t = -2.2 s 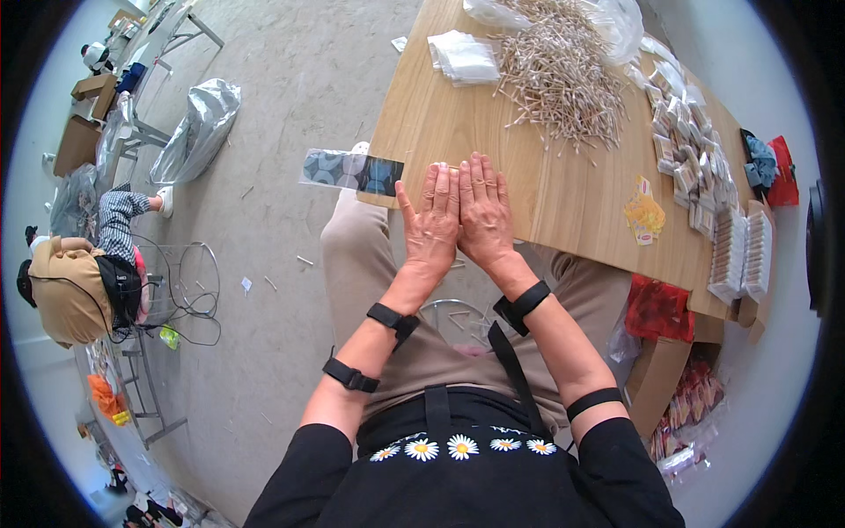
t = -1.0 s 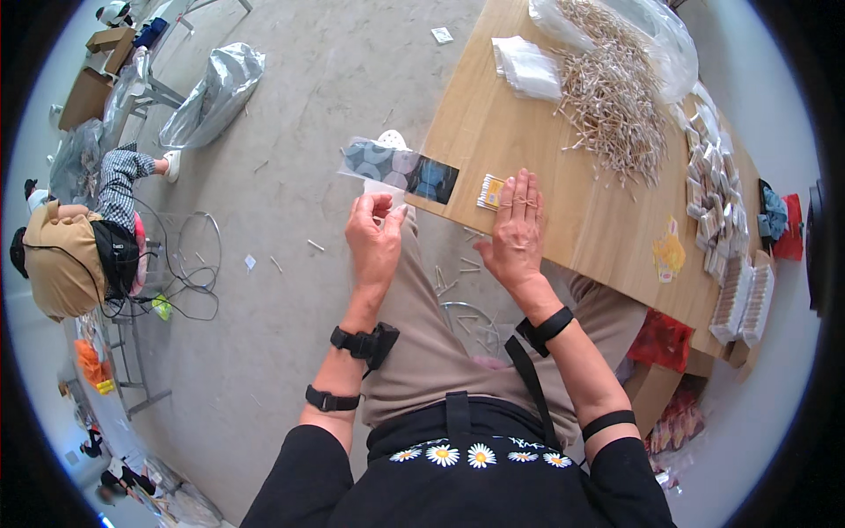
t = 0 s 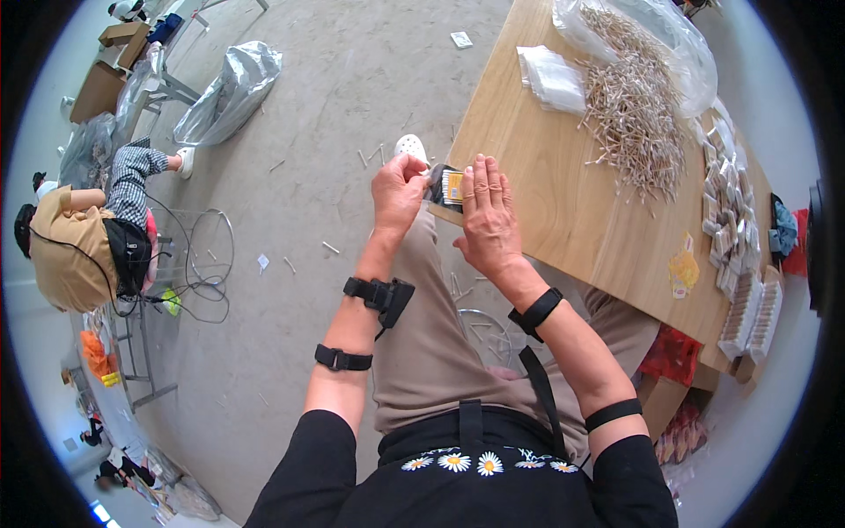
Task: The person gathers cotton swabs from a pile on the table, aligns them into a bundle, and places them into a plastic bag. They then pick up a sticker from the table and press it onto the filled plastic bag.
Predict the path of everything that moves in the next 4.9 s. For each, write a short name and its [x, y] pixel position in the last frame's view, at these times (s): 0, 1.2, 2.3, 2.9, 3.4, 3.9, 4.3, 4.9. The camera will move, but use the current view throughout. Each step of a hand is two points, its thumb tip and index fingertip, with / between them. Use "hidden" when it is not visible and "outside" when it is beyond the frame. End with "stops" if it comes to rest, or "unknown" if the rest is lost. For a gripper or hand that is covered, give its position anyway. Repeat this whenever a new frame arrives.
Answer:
small clear plastic bag: [428, 177] [401, 166] [410, 160] [398, 166] stops
cotton swab bundle with yellow label: [459, 189] [436, 174] [432, 174] [430, 174] [427, 171] [433, 180] [422, 174] [424, 176]
left hand: [427, 179]/[425, 172] [419, 182]/[414, 183] [382, 160]/[394, 177] [417, 157]/[412, 162] [433, 159]/[426, 160] [428, 158]/[419, 155] [431, 157]/[421, 157] [419, 158]/[415, 159]
right hand: [460, 236]/[472, 169] [429, 202]/[452, 156] [430, 211]/[455, 150] [432, 210]/[456, 153] [429, 196]/[445, 157] [428, 227]/[464, 174] [438, 210]/[460, 172] [434, 217]/[464, 167]

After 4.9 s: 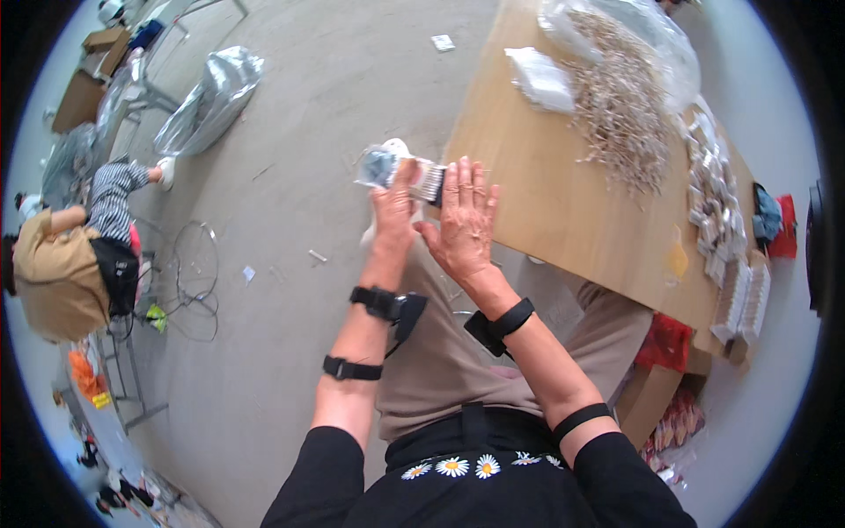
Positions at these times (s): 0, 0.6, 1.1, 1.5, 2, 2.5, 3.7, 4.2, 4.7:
left hand: [411, 161]/[406, 163] [460, 214]/[452, 209] [547, 231]/[558, 197] [527, 247]/[532, 204] [532, 252]/[539, 206] [530, 256]/[533, 210] [541, 279]/[545, 200] stops
right hand: [427, 220]/[456, 168] [586, 154]/[600, 155] [601, 196]/[598, 192] [602, 205]/[599, 200] [564, 215]/[564, 208] [550, 221]/[550, 220] [557, 197]/[562, 196] [564, 176]/[569, 176] [586, 189]/[590, 187]

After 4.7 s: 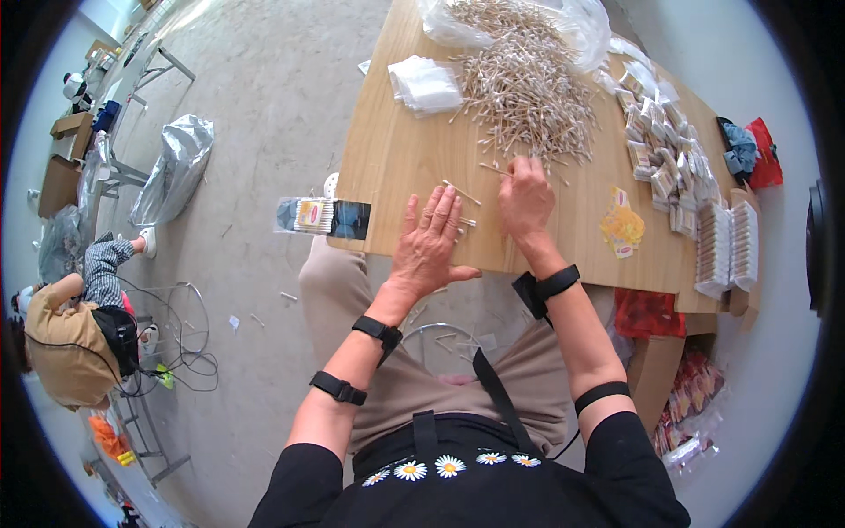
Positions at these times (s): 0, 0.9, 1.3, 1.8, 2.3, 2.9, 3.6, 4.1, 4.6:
right hand: [502, 179]/[507, 175] [490, 165]/[497, 164] [485, 188]/[485, 188] [481, 191]/[481, 190] [500, 167]/[507, 167] [488, 186]/[489, 187] [513, 185]/[519, 184] [533, 179]/[534, 174] [486, 198]/[483, 190]

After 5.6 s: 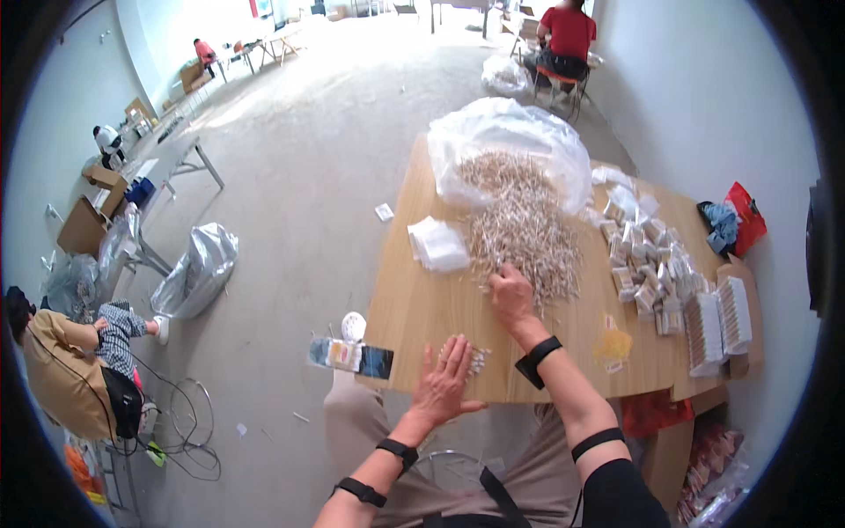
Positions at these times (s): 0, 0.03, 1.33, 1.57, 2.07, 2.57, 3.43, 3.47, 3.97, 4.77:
plain cotton swab bundle: [471, 360] [472, 361] [470, 352] [466, 354] [463, 355] [447, 357] [442, 359] [441, 359] [452, 355] [440, 359]
left hand: [482, 408]/[467, 346] [482, 408]/[467, 346] [469, 401]/[466, 335] [469, 396]/[461, 336] [454, 386]/[455, 339] [437, 393]/[433, 342] [434, 387]/[437, 344] [432, 385]/[437, 343] [433, 388]/[434, 342] [429, 380]/[432, 345]
right hand: [494, 283]/[493, 282] [494, 284]/[494, 283] [503, 304]/[506, 288] [544, 318]/[549, 302] [474, 396]/[486, 336] [458, 394]/[465, 344] [449, 382]/[449, 339] [449, 383]/[449, 339] [455, 387]/[473, 339] [447, 381]/[448, 345]

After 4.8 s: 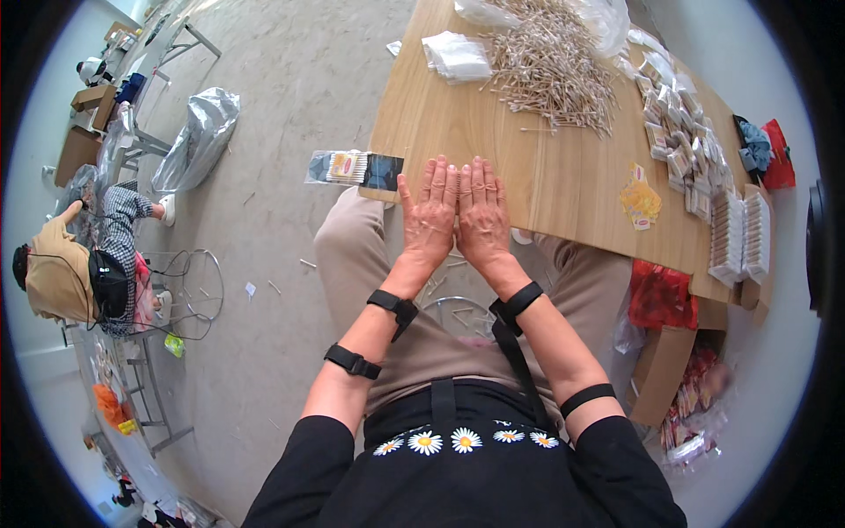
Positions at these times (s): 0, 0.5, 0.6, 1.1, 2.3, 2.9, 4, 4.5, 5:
left hand: [444, 209]/[450, 166] [440, 229]/[442, 197] [440, 229]/[442, 196] [443, 223]/[443, 192] [440, 198]/[442, 183] [440, 194]/[443, 179] [441, 153]/[454, 140] [443, 211]/[434, 163] [454, 182]/[445, 145]

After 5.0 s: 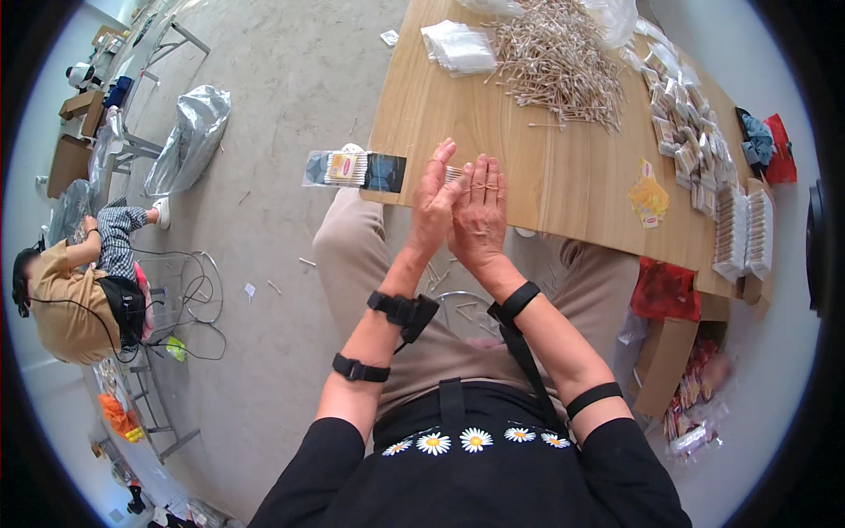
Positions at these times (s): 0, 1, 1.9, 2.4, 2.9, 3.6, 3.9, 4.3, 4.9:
plain cotton swab bundle: [457, 178] [469, 186] [476, 186] [477, 185] [441, 178] [389, 170] [393, 170] [388, 169] [376, 171]
left hand: [459, 181]/[449, 141] [457, 226]/[448, 174] [391, 151]/[372, 135] [367, 160]/[355, 152] [340, 159]/[353, 164] [338, 152]/[343, 152] [336, 153]/[342, 151] [336, 151]/[344, 151] [323, 147]/[333, 152]
right hand: [458, 209]/[473, 165] [473, 219]/[480, 167] [470, 229]/[486, 169] [467, 229]/[484, 168] unknown

